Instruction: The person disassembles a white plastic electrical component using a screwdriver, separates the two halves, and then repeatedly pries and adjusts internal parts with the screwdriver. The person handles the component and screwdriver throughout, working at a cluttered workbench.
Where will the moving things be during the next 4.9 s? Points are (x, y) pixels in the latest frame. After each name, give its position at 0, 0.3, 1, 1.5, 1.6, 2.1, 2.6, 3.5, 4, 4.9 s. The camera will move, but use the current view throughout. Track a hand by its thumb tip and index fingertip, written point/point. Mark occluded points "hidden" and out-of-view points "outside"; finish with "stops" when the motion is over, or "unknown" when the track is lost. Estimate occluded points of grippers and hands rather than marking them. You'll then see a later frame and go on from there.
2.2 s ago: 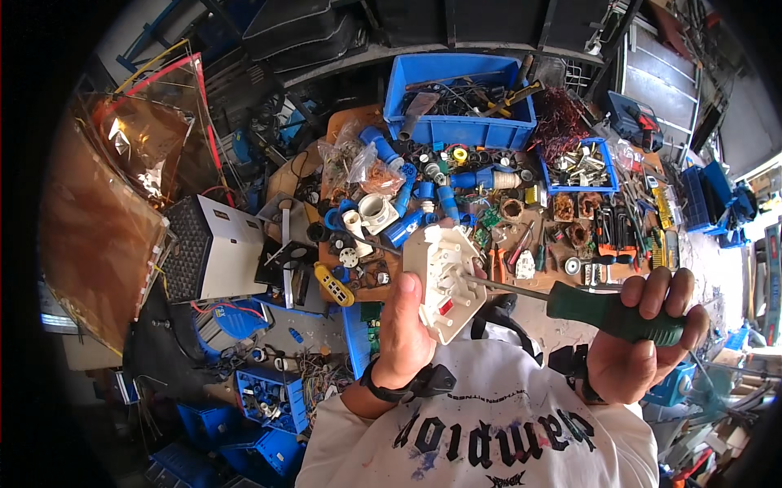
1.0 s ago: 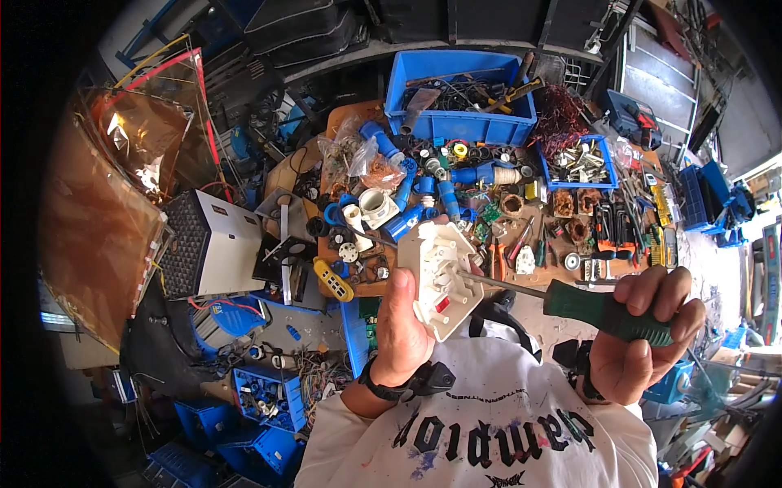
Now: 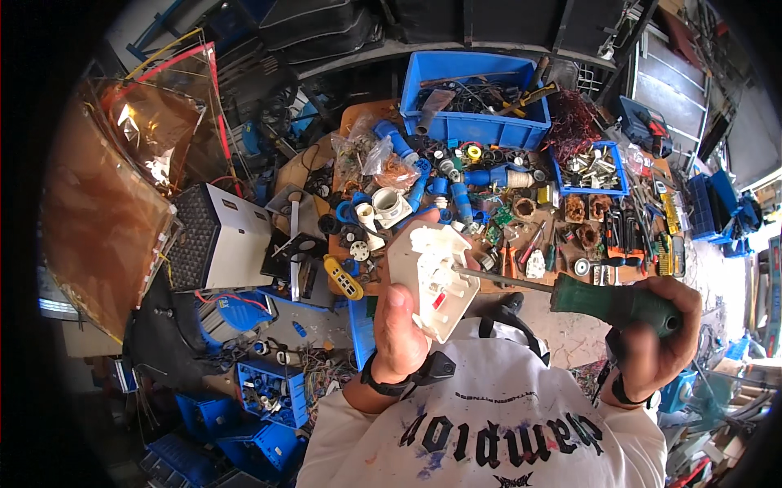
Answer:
green-handled screwdriver: (571, 294) (571, 297) (563, 298) (562, 300) (557, 303) (564, 298) (558, 292) (564, 310) (562, 294) (576, 282)
left hand: (387, 289)/(425, 213) (374, 280)/(430, 213) (380, 262)/(431, 215) (377, 266)/(424, 214) (375, 266)/(422, 214) (380, 270)/(424, 214) (379, 263)/(426, 220) (388, 252)/(437, 224) (380, 251)/(428, 225) (393, 251)/(448, 231)
right hand: (625, 341)/(660, 284) (621, 349)/(663, 286) (602, 347)/(642, 298) (594, 364)/(632, 312) (589, 365)/(627, 323) (623, 364)/(645, 289) (614, 361)/(646, 279) (602, 389)/(651, 325) (609, 354)/(657, 312) (638, 330)/(692, 252)

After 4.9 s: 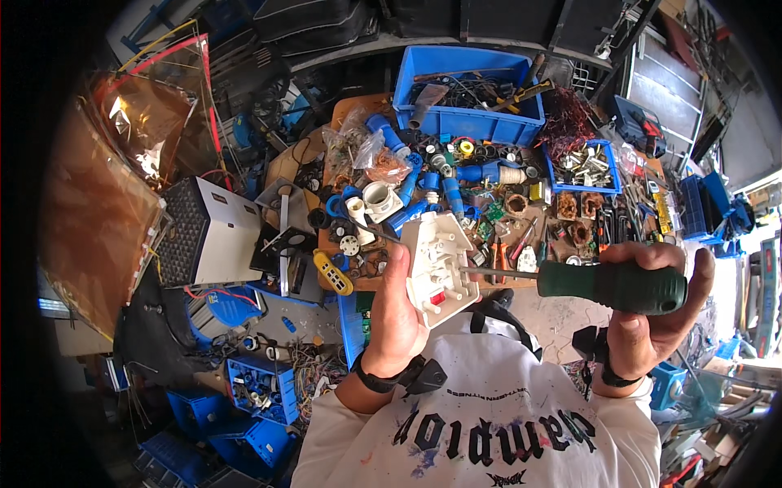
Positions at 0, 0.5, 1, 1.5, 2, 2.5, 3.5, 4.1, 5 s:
green-handled screwdriver: (573, 281) (575, 292) (568, 292) (563, 312) (548, 315) (561, 312) (563, 317) (554, 327) (547, 325)
left hand: (384, 247)/(440, 227) (386, 249)/(443, 231) (379, 250)/(435, 225) (377, 252)/(434, 226) (379, 256)/(439, 232) (379, 256)/(438, 229) (381, 253)/(444, 226) (383, 252)/(442, 223) (387, 265)/(433, 228)
right hand: (636, 329)/(691, 252) (624, 351)/(687, 270) (615, 350)/(691, 267) (613, 366)/(706, 304) (605, 357)/(660, 303) (614, 354)/(669, 313) (605, 367)/(662, 348) (599, 375)/(660, 351) (585, 375)/(637, 325)

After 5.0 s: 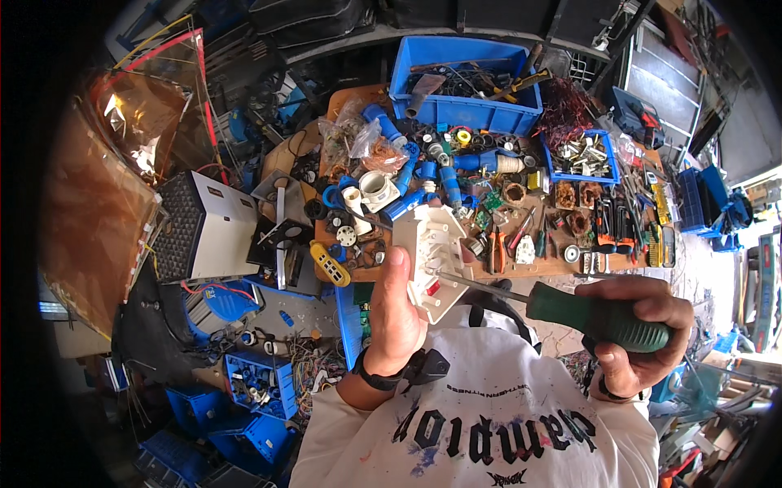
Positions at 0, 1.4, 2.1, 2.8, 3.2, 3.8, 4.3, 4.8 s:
white plastic socket housing: (433, 262) (438, 269) (443, 269) (443, 251) (463, 239) (518, 201) (534, 194) (549, 192)
green-handled screwdriver: (553, 306) (554, 309) (553, 300) (546, 284) (565, 250) (639, 192) (664, 195) (676, 190)
left hand: (386, 246)/(433, 210) (395, 248)/(439, 220) (400, 246)/(445, 223) (407, 227)/(448, 214) (428, 215)/(464, 210) (489, 175)/(514, 174) (500, 168)/(524, 162) (516, 164)/(540, 158)
right hand: (593, 359)/(645, 306) (596, 374)/(650, 307) (616, 366)/(646, 289) (589, 354)/(617, 287) (599, 289)/(612, 247) (659, 228)/(667, 179) (696, 233)/(710, 203) (710, 232)/(726, 184)

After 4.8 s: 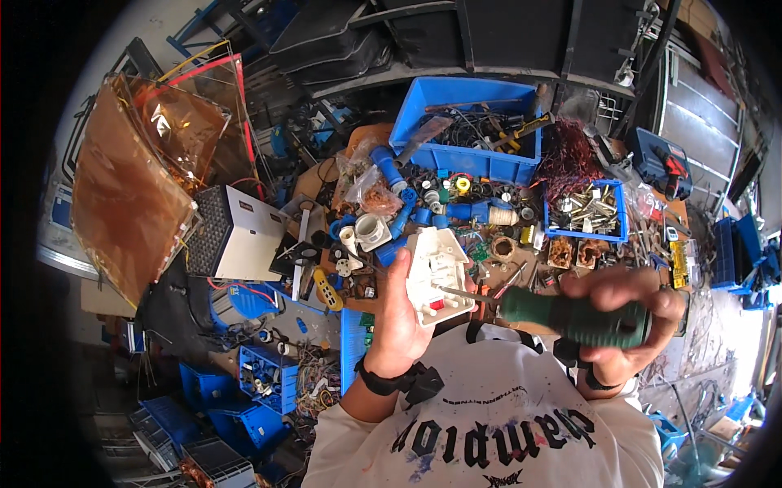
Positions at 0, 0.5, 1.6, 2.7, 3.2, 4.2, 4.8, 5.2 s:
white plastic socket housing: (440, 276) (442, 268) (438, 266) (432, 267) (412, 270) (360, 290) (336, 301) (358, 313)
green-handled screwdriver: (538, 310) (547, 287) (532, 280) (571, 287) (486, 270) (506, 247) (555, 250) (537, 281)
left hand: (397, 251)/(446, 238) (403, 243)/(452, 232) (394, 243)/(445, 230) (382, 245)/(437, 227) (368, 252)/(418, 224) (317, 263)/(381, 242) (300, 285)/(347, 270) (352, 319)/(377, 291)
right hand: (588, 373)/(655, 303) (600, 340)/(640, 270) (594, 362)/(655, 270) (647, 336)/(701, 304) (446, 299)/(443, 278) (490, 247)/(494, 240) (550, 254)/(553, 224) (574, 260)/(584, 230)

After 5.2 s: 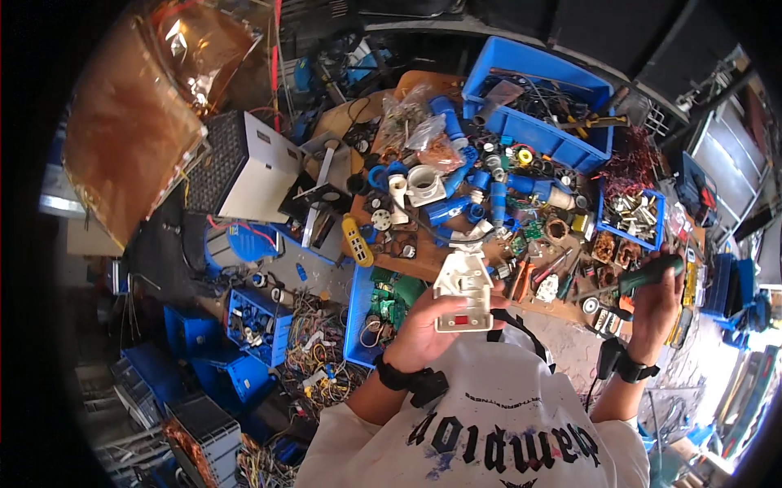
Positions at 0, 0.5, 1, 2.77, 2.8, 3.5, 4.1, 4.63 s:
white plastic socket housing: (463, 290) (457, 298) (484, 303) (477, 297) (474, 297) (465, 294) (472, 301) (466, 298)
green-handled screwdriver: (631, 281) (610, 297) (637, 338) (535, 383) (531, 382) (529, 352) (520, 390) (520, 386)
left hand: (463, 299)/(484, 265) (443, 306)/(486, 259) (439, 264)/(509, 257) (447, 271)/(497, 269) (447, 271)/(497, 272) (436, 271)/(487, 266) (439, 273)/(491, 270) (432, 274)/(482, 266)
right hand: (670, 272)/(677, 247) (673, 307)/(677, 271) (697, 395)/(720, 337) (550, 453)/(625, 420) (548, 454)/(622, 422) (576, 414)/(633, 348) (522, 451)/(586, 434) (516, 466)/(589, 402)

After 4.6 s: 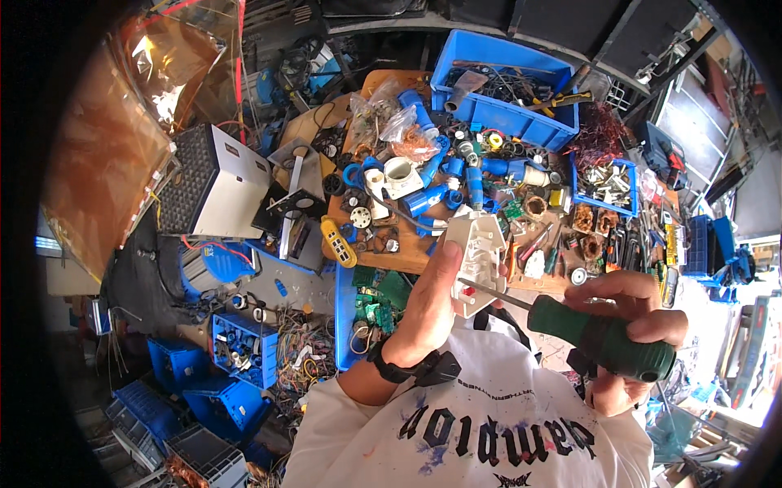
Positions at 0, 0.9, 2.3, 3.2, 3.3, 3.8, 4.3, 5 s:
white plastic socket housing: (475, 262) (462, 256) (437, 259) (433, 258) (430, 258) (432, 251) (446, 266) (448, 264)
green-handled screwdriver: (563, 323) (548, 328) (529, 314) (517, 300) (513, 303) (522, 304) (526, 319) (535, 319)
left hand: (440, 239)/(485, 230) (426, 228)/(474, 226) (416, 233)/(444, 220) (411, 235)/(443, 228) (408, 235)/(440, 229) (408, 231)/(440, 220) (419, 237)/(458, 243) (421, 240)/(462, 239)
right hand: (579, 411)/(634, 320) (572, 388)/(599, 347) (563, 358)/(570, 318) (551, 339)/(556, 291) (549, 344)/(552, 294) (554, 336)/(554, 313) (569, 342)/(558, 319) (570, 352)/(576, 317)

